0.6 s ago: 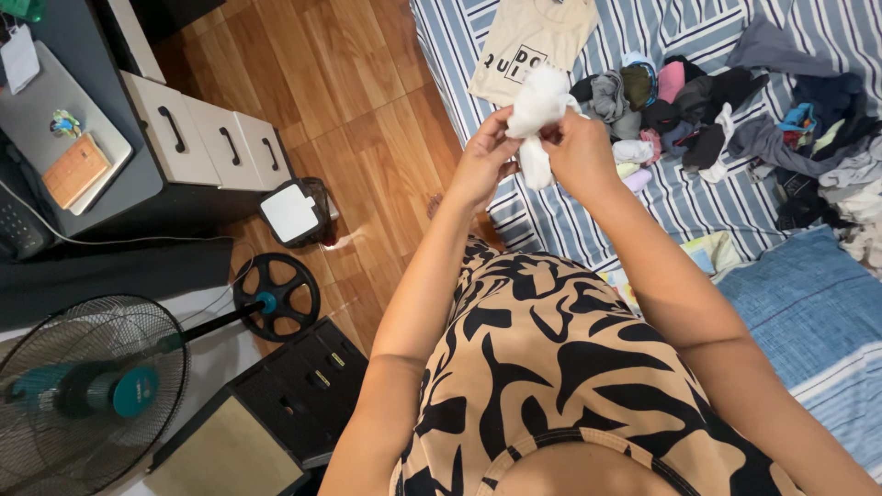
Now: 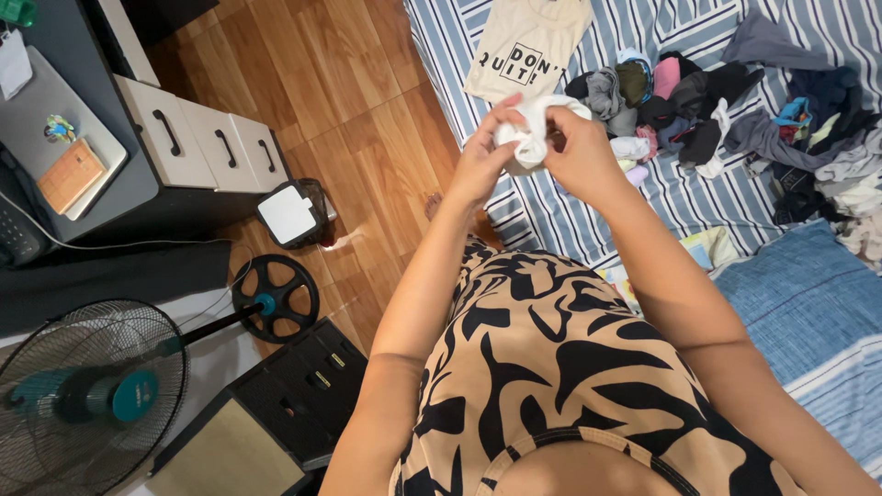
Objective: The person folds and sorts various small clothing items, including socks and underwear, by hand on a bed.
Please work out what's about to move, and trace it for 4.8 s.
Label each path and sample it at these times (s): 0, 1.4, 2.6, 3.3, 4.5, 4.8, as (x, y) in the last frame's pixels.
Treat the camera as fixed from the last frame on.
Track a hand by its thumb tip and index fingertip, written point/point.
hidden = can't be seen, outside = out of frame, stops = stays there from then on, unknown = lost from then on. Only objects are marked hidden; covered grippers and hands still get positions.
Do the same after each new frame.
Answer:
white pair of socks: (535, 128) (523, 137) (554, 140) (597, 139) (550, 151) (564, 148)
left hand: (522, 146)/(526, 131) (518, 140)/(504, 113) (547, 141)/(545, 127) (596, 179)/(588, 115) (521, 150)/(534, 144) (542, 144)/(552, 133)
right hand: (538, 147)/(539, 123) (534, 134)/(545, 110) (559, 143)/(566, 121) (609, 134)/(613, 116) (559, 177)/(572, 167) (577, 167)/(589, 170)

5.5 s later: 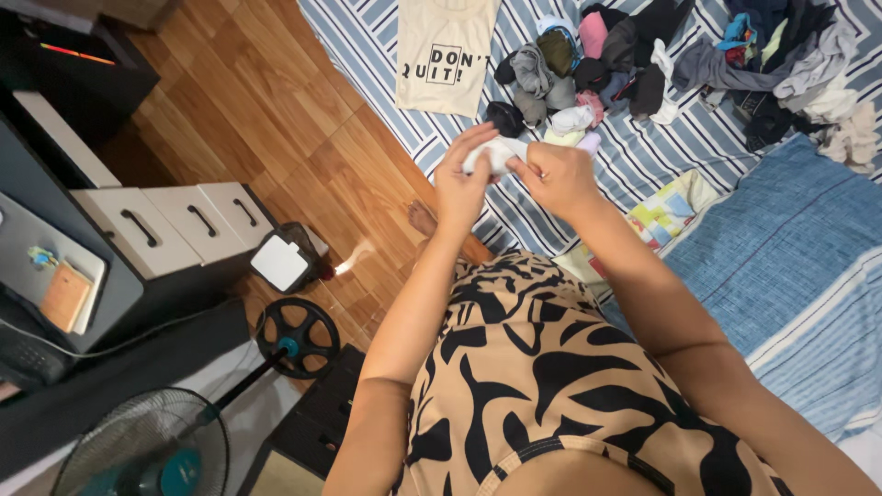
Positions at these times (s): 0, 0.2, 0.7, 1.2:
white pair of socks: (496, 154) (513, 149) (553, 131) (535, 105)
loose white sock: (666, 83) (666, 83) (666, 83) (646, 72)
left hand: (492, 154)/(496, 136) (484, 142)/(495, 127) (477, 182)/(476, 175) (488, 180)/(488, 172)
right hand: (509, 163)/(537, 171) (499, 173)/(517, 134) (544, 120)/(560, 119) (617, 109)/(637, 96)

